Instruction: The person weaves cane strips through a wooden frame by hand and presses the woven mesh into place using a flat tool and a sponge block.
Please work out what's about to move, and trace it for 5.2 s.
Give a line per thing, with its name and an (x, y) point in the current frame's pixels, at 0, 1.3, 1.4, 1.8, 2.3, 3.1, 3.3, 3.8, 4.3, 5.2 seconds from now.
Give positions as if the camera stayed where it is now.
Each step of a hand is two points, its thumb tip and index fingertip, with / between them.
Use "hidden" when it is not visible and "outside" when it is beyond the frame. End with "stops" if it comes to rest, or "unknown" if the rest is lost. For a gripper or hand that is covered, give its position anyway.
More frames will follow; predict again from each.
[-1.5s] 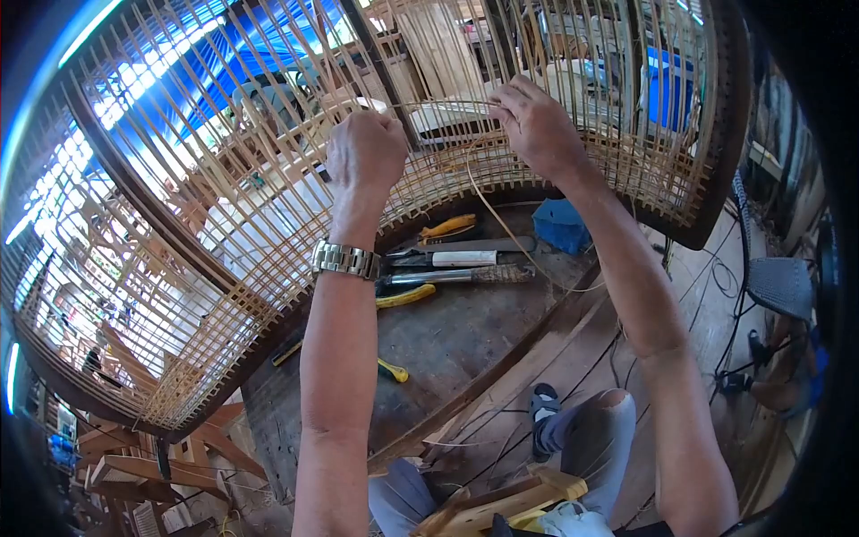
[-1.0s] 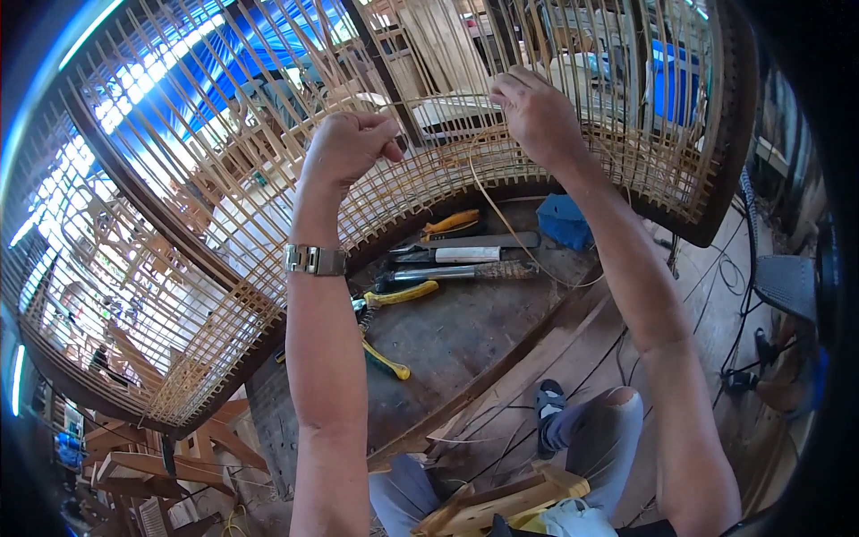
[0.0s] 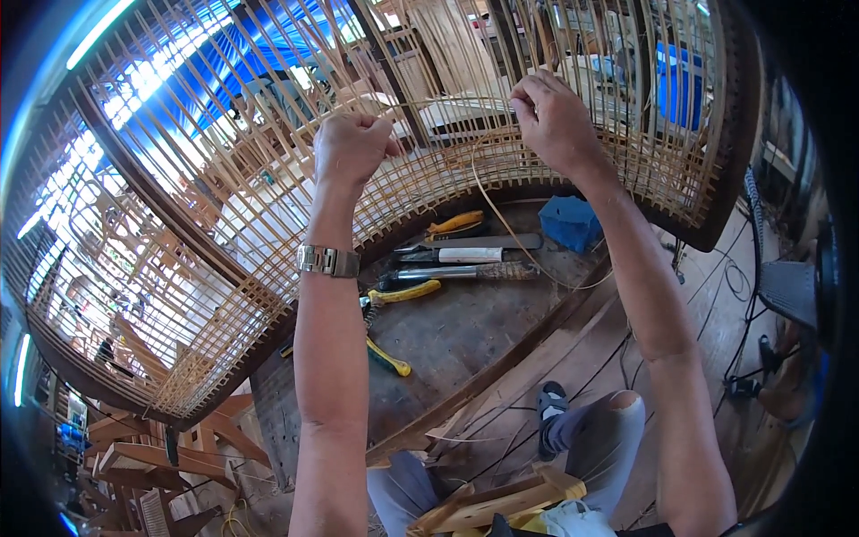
long thin cane strip: (454, 98) (443, 100) (446, 100) (457, 100) (477, 163) (529, 133) (527, 126) (430, 124) (421, 139) (415, 156)
left hand: (387, 127)/(387, 136) (358, 99)/(355, 97) (365, 103)/(361, 100) (386, 120)/(376, 122) (328, 159)/(318, 136) (383, 115)/(375, 120) (370, 135)/(357, 139) (136, 378)/(125, 373) (328, 187)/(298, 173) (241, 304)/(240, 308)
right hand: (516, 100)/(521, 100) (499, 107)/(500, 104) (497, 106)/(503, 104) (494, 105)/(518, 101) (561, 118)/(595, 139) (705, 158)/(693, 159) (657, 142)/(658, 144) (485, 130)/(517, 105) (508, 127)/(520, 119) (509, 128)/(514, 120)

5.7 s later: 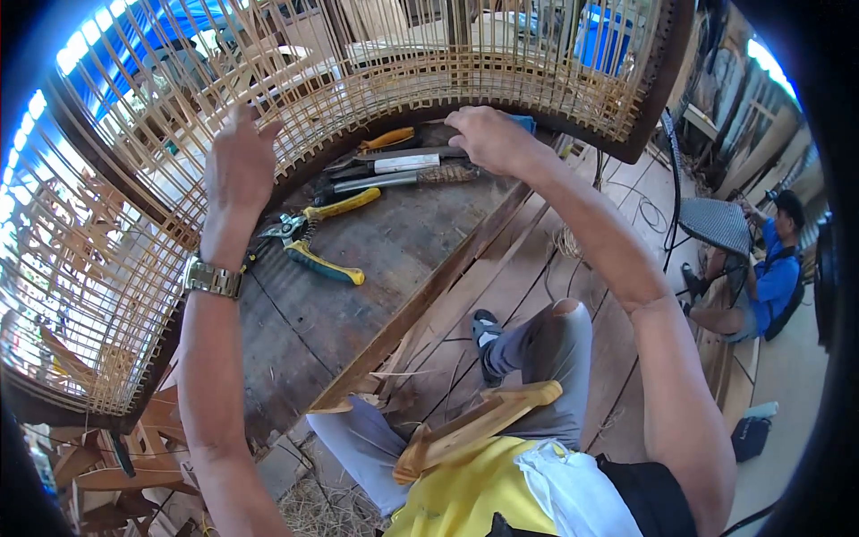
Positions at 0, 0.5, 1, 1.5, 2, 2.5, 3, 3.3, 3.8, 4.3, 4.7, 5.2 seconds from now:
flat grey metal blade tool: (416, 153) (420, 146) (468, 47) (486, 62) (428, 69) (399, 72) (399, 54) (429, 52) (452, 72) (480, 84) (494, 79) (507, 83)
left hand: (275, 119)/(249, 116) (249, 149)/(235, 170) (242, 138)/(233, 159) (239, 135)/(230, 155) (239, 137)/(231, 158) (241, 137)/(230, 157) (241, 140)/(233, 156) (235, 137)/(227, 158) (236, 141)/(226, 162) stops
right hand: (453, 141)/(454, 131) (450, 138)/(452, 133) (490, 69)/(488, 59) (514, 75)/(509, 61) (457, 68)/(454, 55) (440, 76)/(432, 62) (434, 84)/(426, 65) (454, 85)/(453, 67) (475, 90)/(472, 73) (494, 110)/(499, 103) (510, 111)/(514, 103) (521, 108)/(528, 101)

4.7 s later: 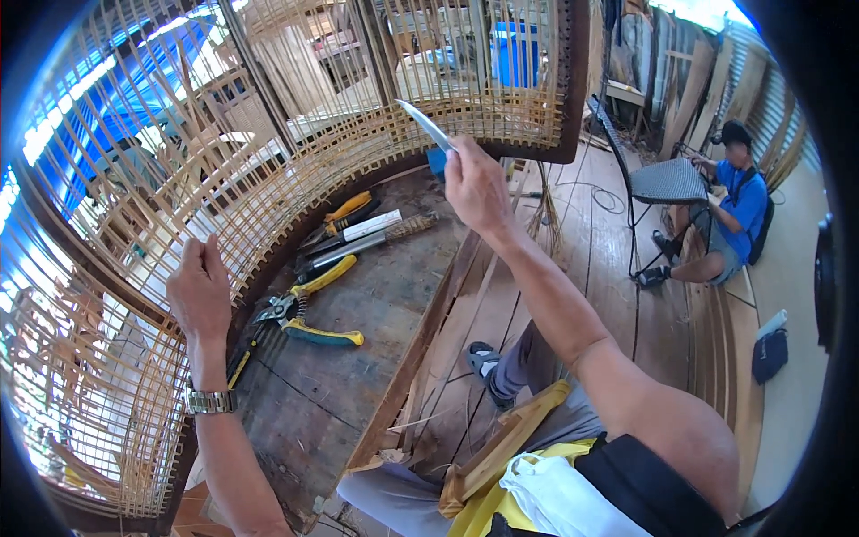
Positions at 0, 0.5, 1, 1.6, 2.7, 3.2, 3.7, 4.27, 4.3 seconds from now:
flat grey metal blade tool: (429, 129) (442, 128) (389, 154) (405, 148) (370, 207) stops
left hand: (211, 238)/(208, 261) (210, 239)/(208, 262) (213, 239)/(208, 261) (212, 240)/(208, 260) (208, 243)/(204, 265) (263, 214)/(231, 225) (265, 173)/(249, 189) (142, 414)/(146, 414) (143, 456)/(150, 458)
right hand: (450, 152)/(451, 145) (459, 147)/(463, 139) (412, 169)/(411, 160) (428, 170)/(428, 162) (391, 184)/(396, 168) (402, 200)/(417, 171) (402, 198)/(415, 177) (402, 200)/(417, 182) (402, 201)/(417, 185)

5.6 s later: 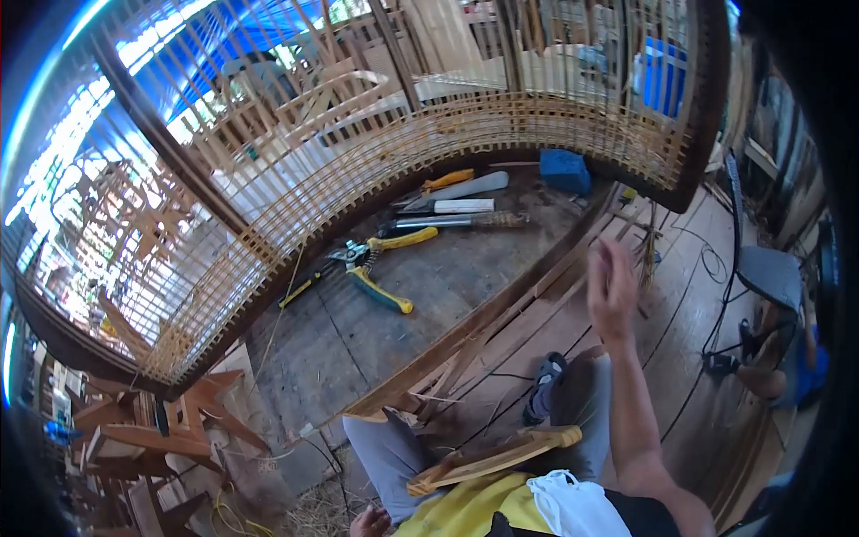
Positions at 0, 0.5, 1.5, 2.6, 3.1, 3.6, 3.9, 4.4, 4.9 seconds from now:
long thin cane strip: (285, 302) (271, 322) (284, 333) (283, 345) (309, 348) (277, 373) (353, 242) (562, 160) (549, 235)
left hand: (371, 492)/(381, 498) (370, 514)/(395, 517) (241, 420)/(242, 397) (189, 483)/(193, 468) (193, 503)/(195, 486) (215, 517)/(220, 506) (214, 454)/(223, 446) (425, 205)/(412, 181) (500, 161)/(494, 151)
right hand: (592, 260)/(599, 242) (549, 378)/(560, 371) (537, 379)/(541, 373) (521, 389)/(527, 381) (365, 168)/(346, 151) (289, 338)/(289, 333) (274, 377)/(251, 368) (783, 315)/(790, 285) (540, 163)/(528, 151)

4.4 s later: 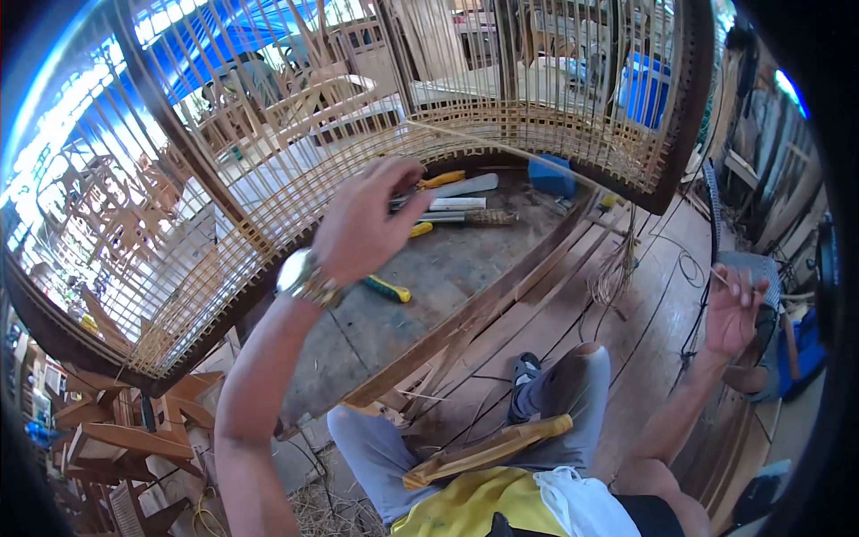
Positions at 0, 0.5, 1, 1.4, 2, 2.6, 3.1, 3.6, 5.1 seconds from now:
long thin cane strip: (550, 164) (537, 232) (429, 112) (416, 180) (410, 173) (411, 175) (451, 180) (424, 191) (417, 190)
left hand: (427, 198)/(413, 176) (494, 162)/(487, 153) (403, 81)/(396, 66) (376, 48)/(350, 27) (387, 74)/(384, 59) (383, 71)/(393, 54) (386, 96)/(379, 95) (388, 91)/(390, 96) (374, 100)/(365, 101)
right hand: (760, 301)/(765, 273) (531, 165)/(520, 154) (448, 135)/(446, 135) (441, 108)/(435, 103) (424, 105)/(425, 109) (429, 117)/(427, 118) (489, 50)/(484, 45) (438, 96)/(442, 92) (435, 91)/(440, 90)

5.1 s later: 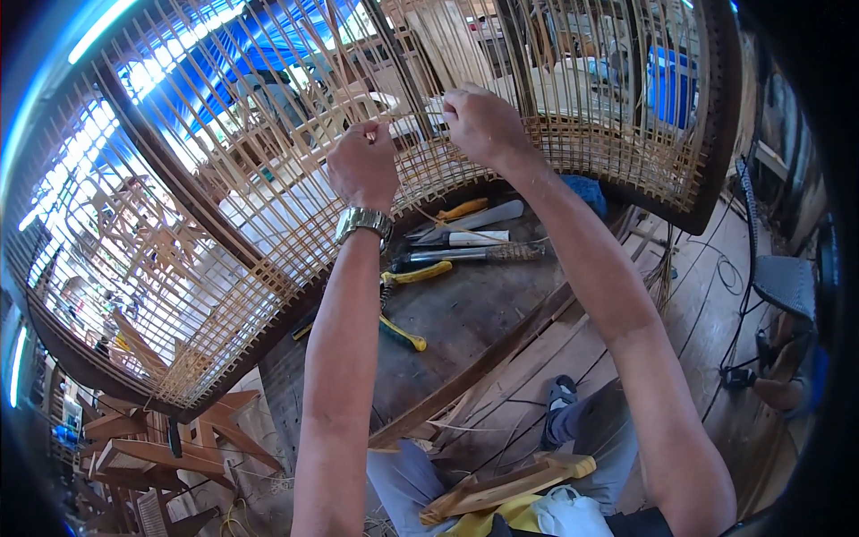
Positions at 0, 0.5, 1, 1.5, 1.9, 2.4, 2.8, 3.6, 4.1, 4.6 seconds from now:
left hand: (382, 128)/(374, 129) (389, 117)/(381, 109) (387, 121)/(382, 116) (373, 109)/(365, 109) (370, 117)/(369, 117) (387, 138)/(382, 137) (384, 133)/(381, 136) (387, 129)/(379, 118) (377, 136)/(368, 134) (384, 131)/(381, 132)
right hand: (447, 112)/(452, 110) (457, 118)/(462, 116) (457, 121)/(462, 119) (420, 131)/(423, 128) (418, 132)/(422, 131) (436, 130)/(437, 126) (450, 131)/(450, 125) (454, 136)/(452, 133) (433, 127)/(433, 122) (443, 124)/(446, 120)

